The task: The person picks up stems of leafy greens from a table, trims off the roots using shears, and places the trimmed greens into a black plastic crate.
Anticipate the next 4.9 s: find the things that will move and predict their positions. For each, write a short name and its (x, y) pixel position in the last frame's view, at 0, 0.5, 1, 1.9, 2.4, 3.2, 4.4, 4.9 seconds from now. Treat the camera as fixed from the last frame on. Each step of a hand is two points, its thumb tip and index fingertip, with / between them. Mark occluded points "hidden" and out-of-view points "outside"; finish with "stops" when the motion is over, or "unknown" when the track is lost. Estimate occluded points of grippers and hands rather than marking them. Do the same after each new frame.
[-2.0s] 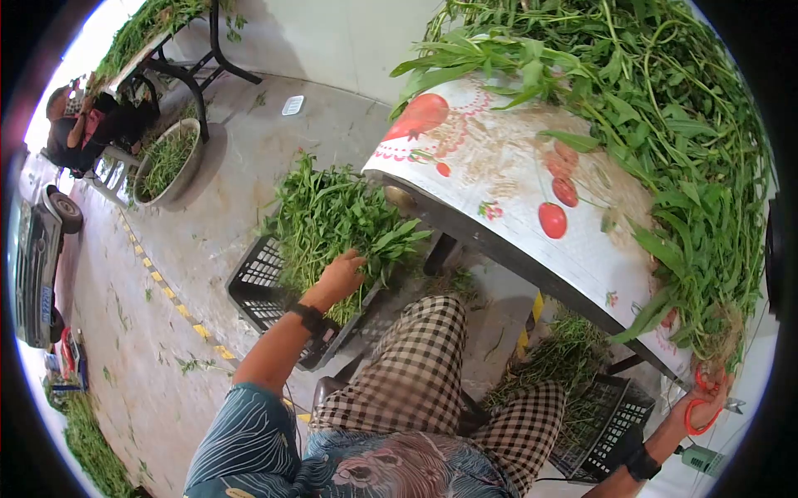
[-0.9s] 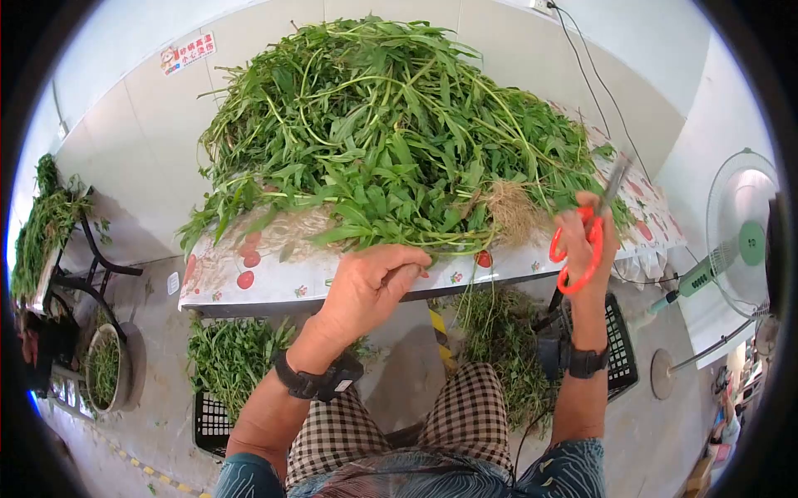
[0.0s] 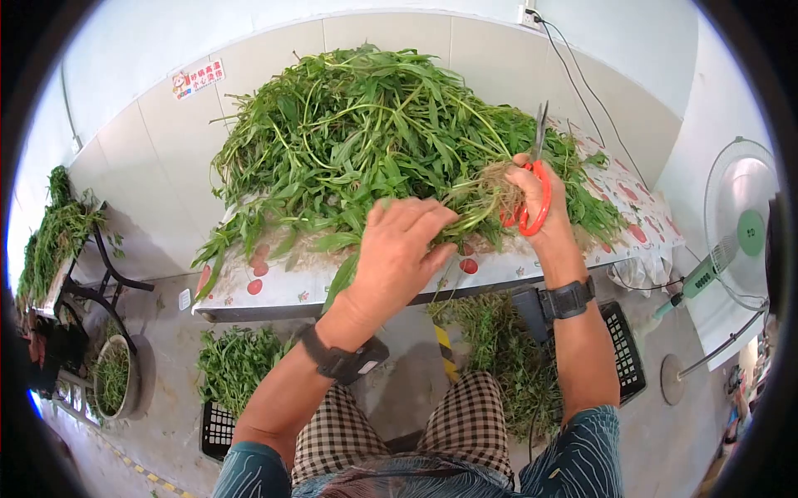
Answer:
red-handled shears: (534, 177) (522, 194) (539, 210) (498, 262) (509, 262) (488, 210) (506, 224) (508, 227)
bunch of leafy green stems: (430, 224) (410, 226) (399, 219) (401, 233) (403, 233) (394, 229) (395, 213) (389, 212)
brown root clump: (501, 187) (490, 199) (456, 175) (476, 197) (485, 207) (462, 178) (505, 195) (506, 193)
left hand: (439, 234)/(448, 217) (438, 224)/(434, 213) (420, 220)/(423, 209) (433, 236)/(434, 233) (438, 240)/(437, 241) (424, 218)/(425, 221) (419, 229)/(428, 214) (414, 232)/(418, 217)
right hand: (512, 170)/(516, 160) (504, 183)/(503, 177) (551, 189)/(517, 191) (503, 254)/(477, 266) (508, 258)/(486, 266) (461, 210)/(469, 191) (500, 202)/(499, 204) (503, 209)/(499, 209)

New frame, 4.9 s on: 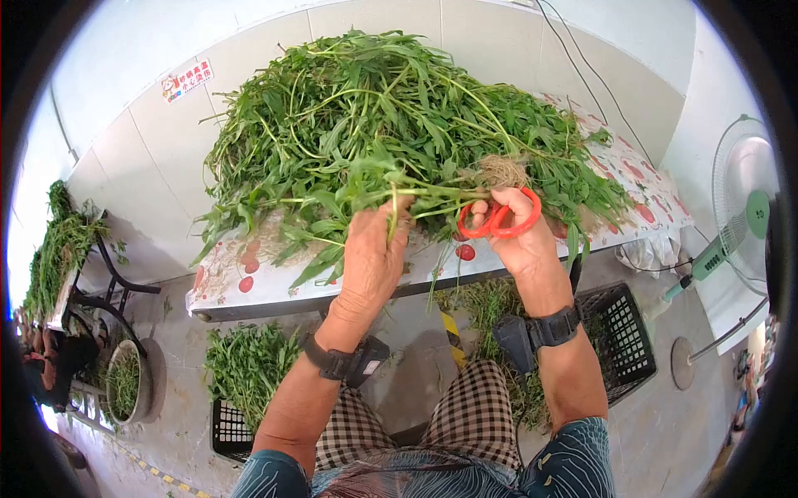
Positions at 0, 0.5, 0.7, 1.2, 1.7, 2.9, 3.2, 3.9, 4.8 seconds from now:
red-handled shears: (505, 209) (502, 207) (516, 204) (499, 274) (507, 265) (532, 266) (479, 195) (561, 149) (527, 199)
bunch of leafy green stems: (380, 199) (371, 208) (363, 206) (357, 208) (359, 208) (359, 214) (363, 218) (372, 194) (384, 289)
brown root clump: (501, 173) (482, 176) (466, 175) (464, 175) (463, 185) (462, 192) (460, 204) (507, 182) (507, 193)
left hand: (402, 220)/(405, 202) (409, 236)/(413, 215) (395, 223)/(397, 214) (386, 216)/(393, 213) (384, 225)/(389, 217) (388, 223)/(394, 225) (404, 237)/(397, 224) (401, 233)/(408, 230) (433, 363)/(437, 363)
right hand: (499, 190)/(494, 189) (483, 199)/(481, 193) (510, 192)/(500, 187) (505, 283)/(482, 281) (501, 269)/(491, 267) (529, 272)/(512, 262) (472, 210)/(472, 178) (546, 145)/(544, 133) (522, 206)/(526, 181)

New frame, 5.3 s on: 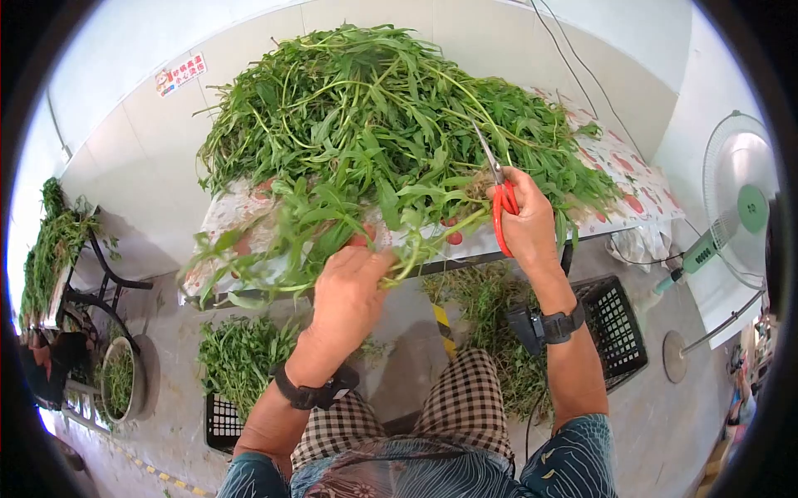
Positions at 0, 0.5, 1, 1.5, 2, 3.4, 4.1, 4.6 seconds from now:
red-handled shears: (500, 192) (540, 248) (496, 222) (501, 225) (512, 170) (591, 288) (509, 204) (480, 161)
bunch of leafy green stems: (355, 249) (339, 221) (345, 221) (346, 220) (343, 220) (342, 226) (347, 217) (335, 224)
brown root clump: (481, 187) (472, 165) (474, 164) (474, 168) (474, 179) hidden hidden hidden
left hand: (378, 284)/(389, 256) (341, 243)/(348, 233) (344, 249)/(348, 239) (344, 258)/(343, 244) (346, 239)/(351, 240) (342, 244)/(338, 233) (347, 242)/(357, 227) (325, 245)/(327, 224)
right hand: (497, 198)/(504, 170) (566, 232)/(508, 226) (505, 195)/(465, 223) (503, 206)/(474, 231) (488, 180)/(517, 165) (579, 287)/(582, 277) (485, 196)/(489, 191) (451, 152)/(469, 139)

